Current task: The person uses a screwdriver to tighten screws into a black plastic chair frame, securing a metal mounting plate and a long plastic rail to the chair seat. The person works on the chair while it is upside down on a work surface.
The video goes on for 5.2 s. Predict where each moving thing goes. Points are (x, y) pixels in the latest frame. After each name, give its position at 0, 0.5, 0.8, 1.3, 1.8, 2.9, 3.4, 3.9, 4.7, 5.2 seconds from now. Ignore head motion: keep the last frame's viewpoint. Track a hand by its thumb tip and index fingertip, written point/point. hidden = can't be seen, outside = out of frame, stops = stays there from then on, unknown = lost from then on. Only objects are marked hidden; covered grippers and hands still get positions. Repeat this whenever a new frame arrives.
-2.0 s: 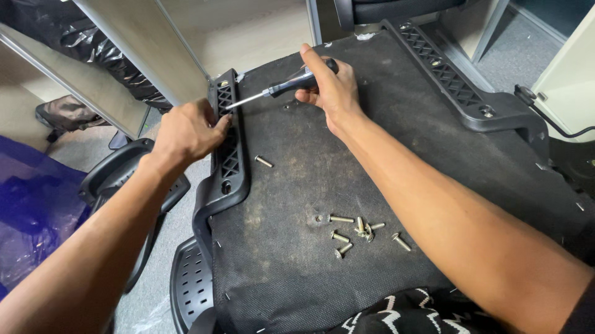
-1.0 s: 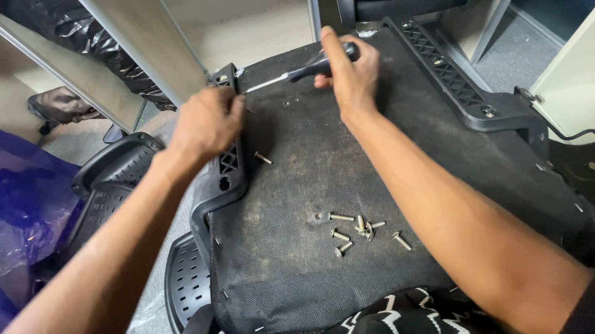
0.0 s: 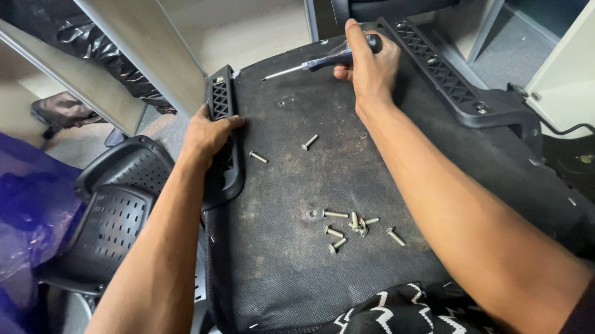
black-handled screwdriver: (323, 62) (315, 65) (312, 59) (303, 54) (285, 52) (202, 44) (195, 42) (189, 38) stops
left hand: (240, 120)/(224, 109) (240, 119)/(206, 98) (239, 119)/(213, 103) (232, 116)/(199, 101) (230, 115)/(194, 99) (229, 93)/(194, 80) (228, 95)/(203, 86) (228, 96)/(204, 85) (227, 95)/(211, 82) (229, 95)/(211, 81)
right hand: (353, 20)/(352, 48) (345, 25)/(342, 52) (341, 18)/(341, 51) (339, 18)/(336, 40) (308, 18)/(315, 38) (173, 14)/(212, 20) (164, 15)/(203, 21) (166, 25)/(186, 2) (156, 8)/outside (159, 4)/outside

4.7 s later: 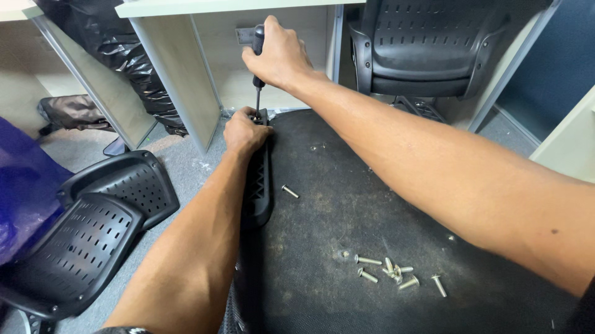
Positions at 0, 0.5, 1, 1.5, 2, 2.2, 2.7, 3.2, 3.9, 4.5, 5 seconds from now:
right hand: (242, 48)/(265, 39) (246, 46)/(271, 35) (255, 42)/(272, 41) (252, 43)/(270, 41) (259, 43)/(268, 35) (246, 44)/(262, 33) (243, 45)/(253, 40) (249, 47)/(266, 29) (256, 38)/(257, 27) (256, 34)/(264, 29) (256, 38)/(267, 26)

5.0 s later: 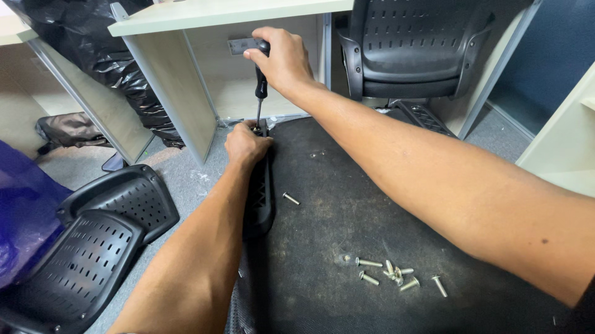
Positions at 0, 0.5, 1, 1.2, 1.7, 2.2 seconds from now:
right hand: (248, 52)/(258, 40) (244, 51)/(252, 47) (250, 59)/(255, 52) (246, 53)/(254, 50) (259, 50)/(259, 47) (255, 56)/(276, 42)

